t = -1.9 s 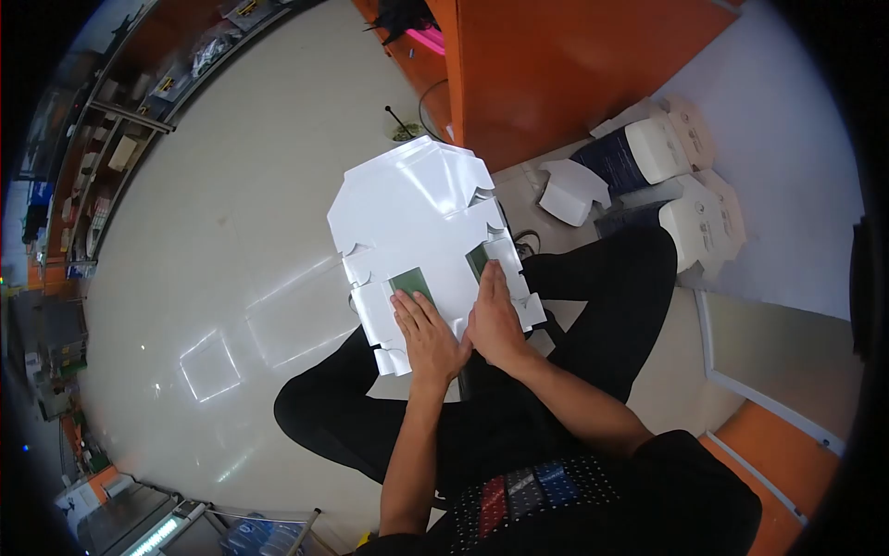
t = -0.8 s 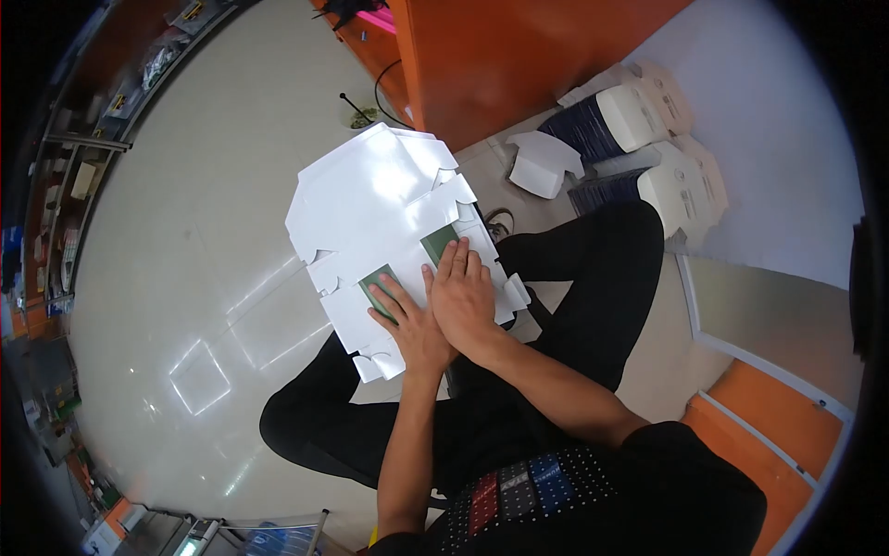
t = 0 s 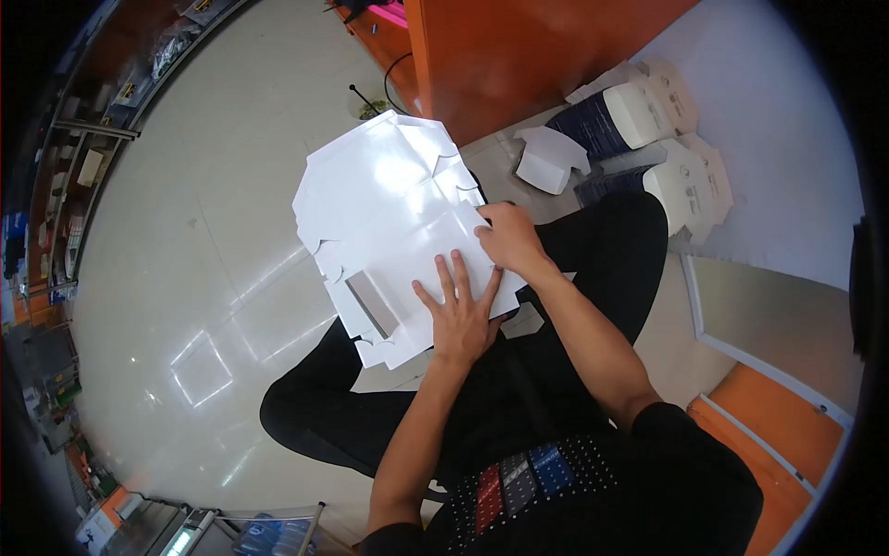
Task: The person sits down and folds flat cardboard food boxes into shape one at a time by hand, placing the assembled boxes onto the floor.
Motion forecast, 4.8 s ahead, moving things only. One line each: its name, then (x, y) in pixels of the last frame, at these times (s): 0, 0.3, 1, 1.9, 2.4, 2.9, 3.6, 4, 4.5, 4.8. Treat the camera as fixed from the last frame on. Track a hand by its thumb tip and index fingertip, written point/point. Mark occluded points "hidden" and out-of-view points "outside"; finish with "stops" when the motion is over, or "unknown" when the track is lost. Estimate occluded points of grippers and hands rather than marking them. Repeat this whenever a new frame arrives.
red and green cardboard food box with white inside: (401, 239) (399, 238) (403, 239) (405, 248) (399, 243) (395, 240) (386, 240) (393, 268) (397, 276) (398, 274)
left hand: (501, 319)/(497, 266) (496, 323)/(489, 270) (496, 322)/(464, 277) (480, 323)/(454, 276) (476, 329)/(451, 279) (481, 327)/(451, 278) (470, 291)/(428, 259) stops
right hand: (480, 230)/(481, 225) (464, 244)/(467, 235) (432, 278)/(452, 238) (467, 305)/(469, 266) (426, 270)/(428, 227) (473, 314)/(472, 275) (371, 199)/(336, 159) (392, 235)/(369, 234) (409, 241)/(399, 235) (429, 245)/(400, 231)

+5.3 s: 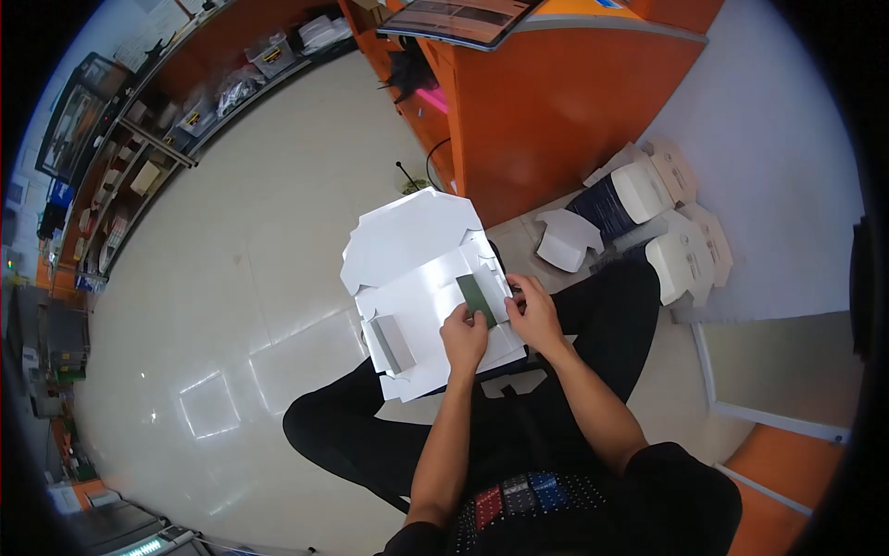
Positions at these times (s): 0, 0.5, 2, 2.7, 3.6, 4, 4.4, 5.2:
red and green cardboard food box with white inside: (428, 296) (424, 294) (418, 317) (421, 340) (431, 360) (423, 344) (436, 387) (453, 375)
left hand: (480, 309)/(473, 304) (442, 339)/(440, 328) (432, 348)/(450, 330) (413, 374)/(430, 335) (435, 393)/(445, 357) (511, 379)/(500, 355) (465, 370)/(453, 342) (468, 374)/(469, 342)
right hand: (507, 304)/(508, 278) (500, 305)/(502, 287) (507, 386)/(491, 371) (502, 380)/(485, 365) (503, 408)/(508, 333) (471, 400)/(452, 382) (499, 375)/(492, 372) (499, 388)/(491, 377)

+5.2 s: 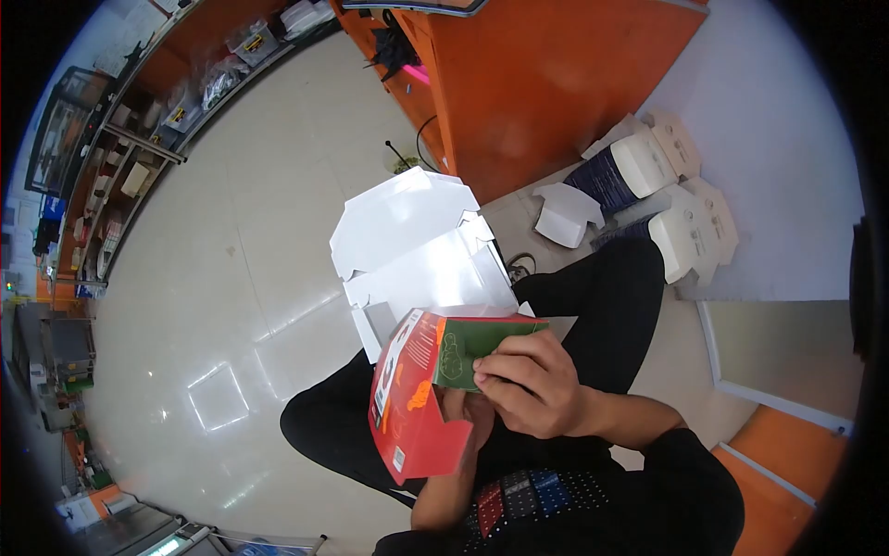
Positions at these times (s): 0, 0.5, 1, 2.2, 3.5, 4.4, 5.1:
red and green cardboard food box with white inside: (442, 375) (447, 382) (447, 376) (435, 391) (451, 294) (506, 322) (519, 320)
left hand: (459, 372)/(459, 337) (446, 384)/(452, 337) (451, 356)/(449, 326) (431, 402)/(441, 343) (393, 363)/(355, 336) (453, 390)/(462, 345) (467, 380)/(466, 354)
right hand: (491, 388)/(481, 380) (490, 386)/(486, 377) (496, 357)/(472, 343) (476, 392)/(475, 364) (534, 289)/(515, 266) (485, 322)/(472, 306) (497, 335)/(489, 321)

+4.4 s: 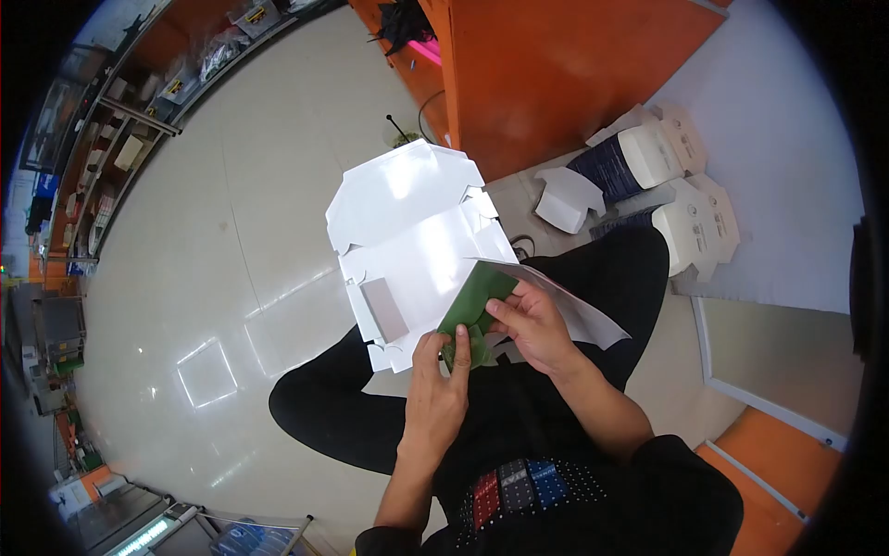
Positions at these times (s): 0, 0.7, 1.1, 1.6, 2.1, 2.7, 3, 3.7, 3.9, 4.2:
red and green cardboard food box with white inside: (511, 303) (526, 302) (528, 309) (535, 304) (536, 307) (554, 317) (547, 312) (541, 305) (573, 231) (611, 161)
left hand: (452, 372)/(464, 325) (468, 362)/(469, 336) (482, 353)/(479, 334) (506, 331)/(484, 281) (495, 338)/(474, 291) (501, 340)/(483, 297) (497, 332)/(476, 291) (503, 340)/(487, 301) (440, 321)/(423, 296) (391, 324)/(366, 312)
right hand: (490, 302)/(476, 285) (503, 317)/(494, 302) (505, 338)/(494, 327) (531, 315)/(522, 294) (527, 333)/(518, 318) (523, 340)/(520, 329) (532, 337)/(529, 324) (532, 314)/(535, 276) (611, 235)/(626, 198) (592, 148)/(590, 132)

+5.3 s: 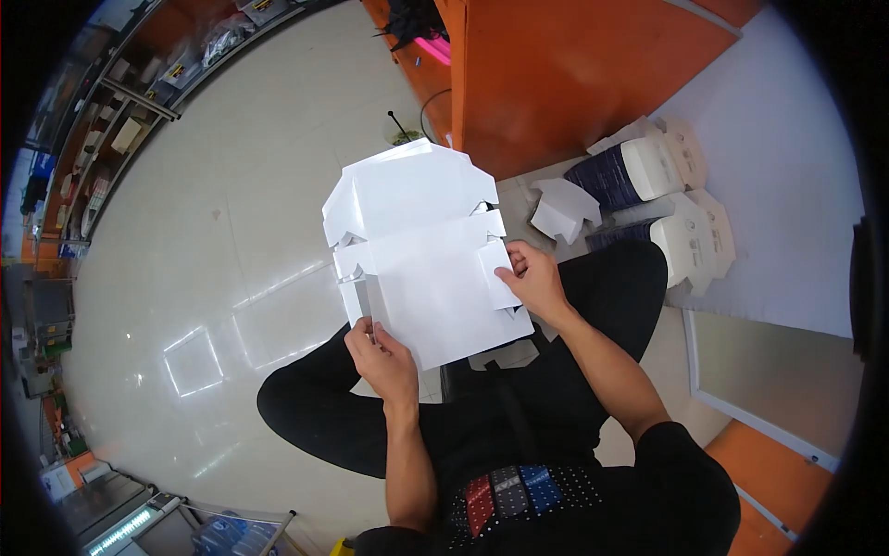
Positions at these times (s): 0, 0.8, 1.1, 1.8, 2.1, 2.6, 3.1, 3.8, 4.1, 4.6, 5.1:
red and green cardboard food box with white inside: (424, 254) (424, 254) (426, 251) (426, 253) (438, 239) (444, 260) (437, 257) (436, 284) (410, 316) (385, 354) (407, 368)
left hand: (377, 326)/(367, 321) (389, 325)/(370, 309) (396, 326)/(377, 309) (396, 327)/(381, 302) (398, 328)/(378, 309) (412, 322)/(388, 306) (489, 280)/(483, 271) (421, 343)/(424, 302) (369, 357)/(413, 320) (406, 397)/(434, 354) (441, 404)/(457, 360)
right hand: (497, 272)/(503, 253) (507, 262)/(516, 251) (500, 292)/(510, 253) (507, 285)/(513, 279) (522, 276)/(528, 269) (514, 316)/(511, 298) (511, 332)/(498, 285) (519, 392)/(499, 393) (510, 388)/(481, 394) (479, 409)/(469, 393) (512, 379)/(533, 346)

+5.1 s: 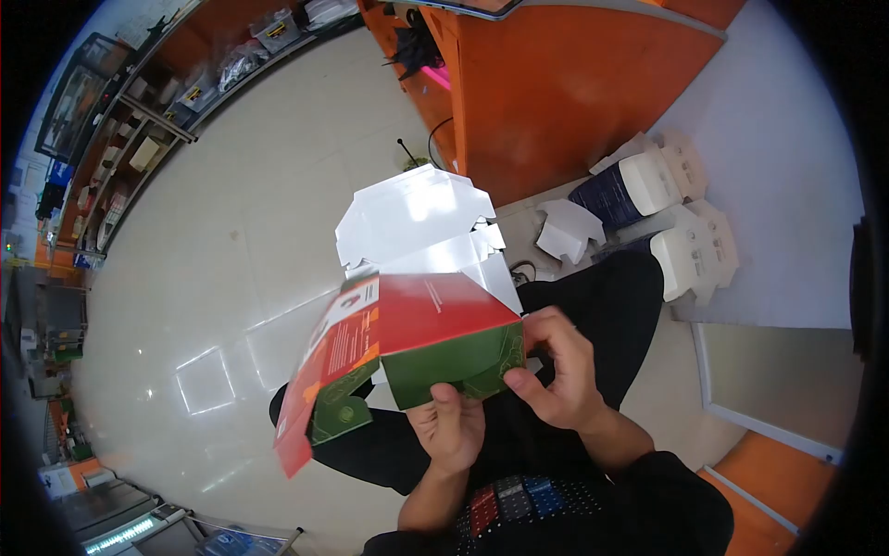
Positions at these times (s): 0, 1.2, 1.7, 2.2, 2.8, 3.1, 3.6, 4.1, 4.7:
red and green cardboard food box with white inside: (396, 341) (414, 378) (421, 381) (415, 381) (433, 384) (493, 258) (456, 294) (484, 310) (505, 314)
left hand: (435, 394)/(450, 354) (467, 362)/(466, 338) (468, 370)/(466, 343) (454, 366)/(451, 339) (468, 378)/(462, 348) (415, 346)/(354, 337) (393, 343)/(386, 303) (414, 364)/(431, 323) (443, 367)/(456, 348)
right hand: (502, 374)/(522, 344) (467, 370)/(463, 355) (472, 379)/(464, 359) (465, 383)/(460, 356) (482, 351)/(486, 318) (564, 284)/(553, 274) (492, 320)/(499, 311) (466, 312)/(458, 296) (488, 324)/(477, 317)

